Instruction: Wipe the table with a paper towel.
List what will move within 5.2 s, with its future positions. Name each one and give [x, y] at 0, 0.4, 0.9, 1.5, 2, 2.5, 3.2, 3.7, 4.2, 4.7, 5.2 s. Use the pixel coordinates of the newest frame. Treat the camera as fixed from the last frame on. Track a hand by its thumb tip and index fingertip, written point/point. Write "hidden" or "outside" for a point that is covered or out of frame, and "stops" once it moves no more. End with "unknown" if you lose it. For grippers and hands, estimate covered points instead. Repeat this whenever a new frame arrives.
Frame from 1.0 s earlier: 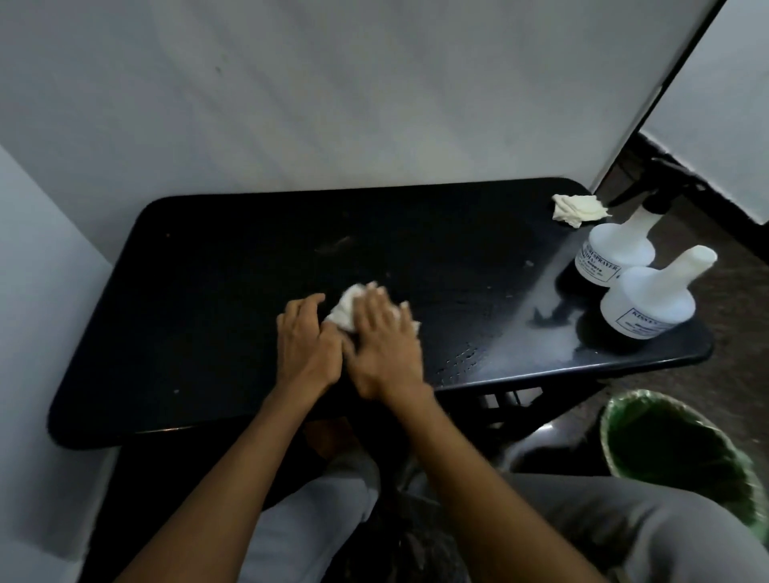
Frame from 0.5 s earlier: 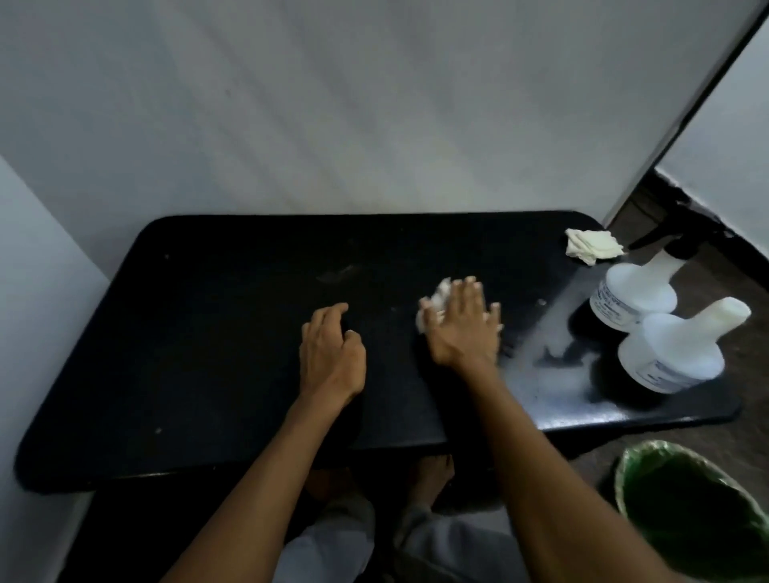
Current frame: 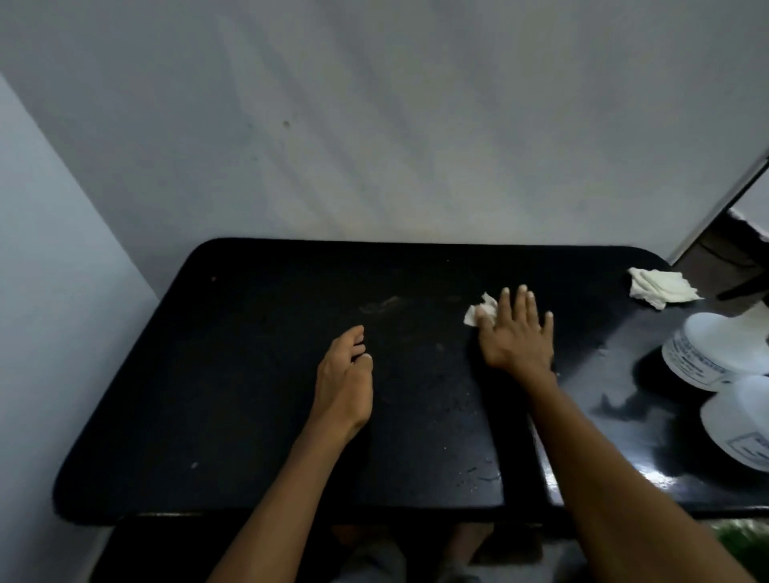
white paper towel: [490, 314] [383, 344] [338, 285] [280, 311] [294, 444] [397, 434] [418, 422] [307, 386] [569, 407] [574, 426] [429, 452]
left hand: [363, 352]/[362, 322] [343, 344]/[343, 318] [293, 345]/[308, 327] [196, 391]/[209, 378] [242, 386]/[254, 384] [301, 402]/[305, 404] [307, 398]/[311, 399] [273, 392]/[285, 398] [352, 404]/[360, 413] [395, 398]/[394, 382] [391, 397]/[392, 381]
right hand: [483, 310]/[508, 291] [382, 353]/[384, 313] [331, 283]/[346, 259] [276, 311]/[290, 278] [296, 459]/[288, 402] [402, 467]/[395, 422] [439, 407]/[433, 377] [262, 461]/[281, 389] [507, 413]/[550, 382] [533, 447]/[561, 402] [387, 508]/[412, 439]

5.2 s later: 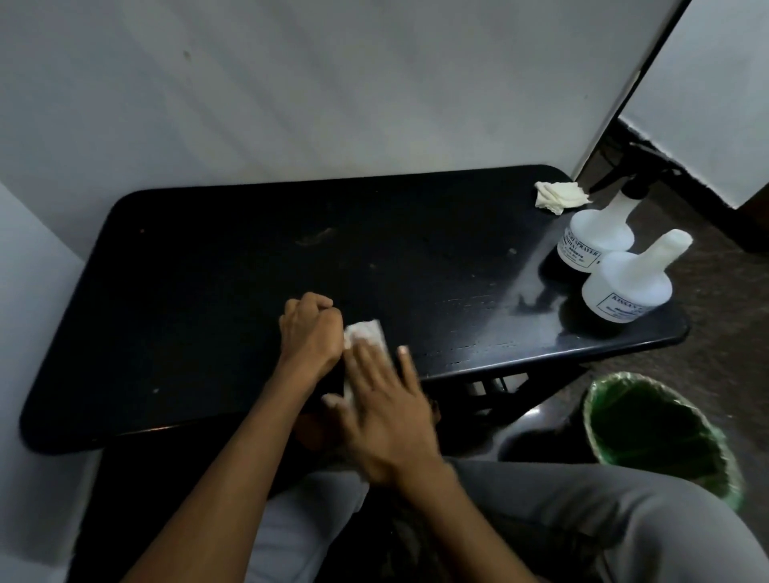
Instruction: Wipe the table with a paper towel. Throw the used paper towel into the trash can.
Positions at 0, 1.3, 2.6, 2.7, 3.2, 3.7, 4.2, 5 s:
white paper towel: [364, 345] [392, 265] [396, 347] [412, 324] [601, 285] [704, 424] [691, 438] [701, 453]
left hand: [328, 307]/[330, 297] [306, 282]/[300, 264] [394, 340]/[391, 299] [422, 327]/[427, 296] [568, 298]/[596, 305] [684, 446]/[704, 443] [670, 454]/[672, 418] [615, 308]/[618, 277]
right hand: [332, 389]/[351, 339] [376, 305]/[384, 266] [426, 342]/[403, 337] [426, 327]/[415, 318] [552, 284]/[549, 277] [682, 417]/[675, 415] [691, 450]/[693, 427] [643, 290]/[701, 256]

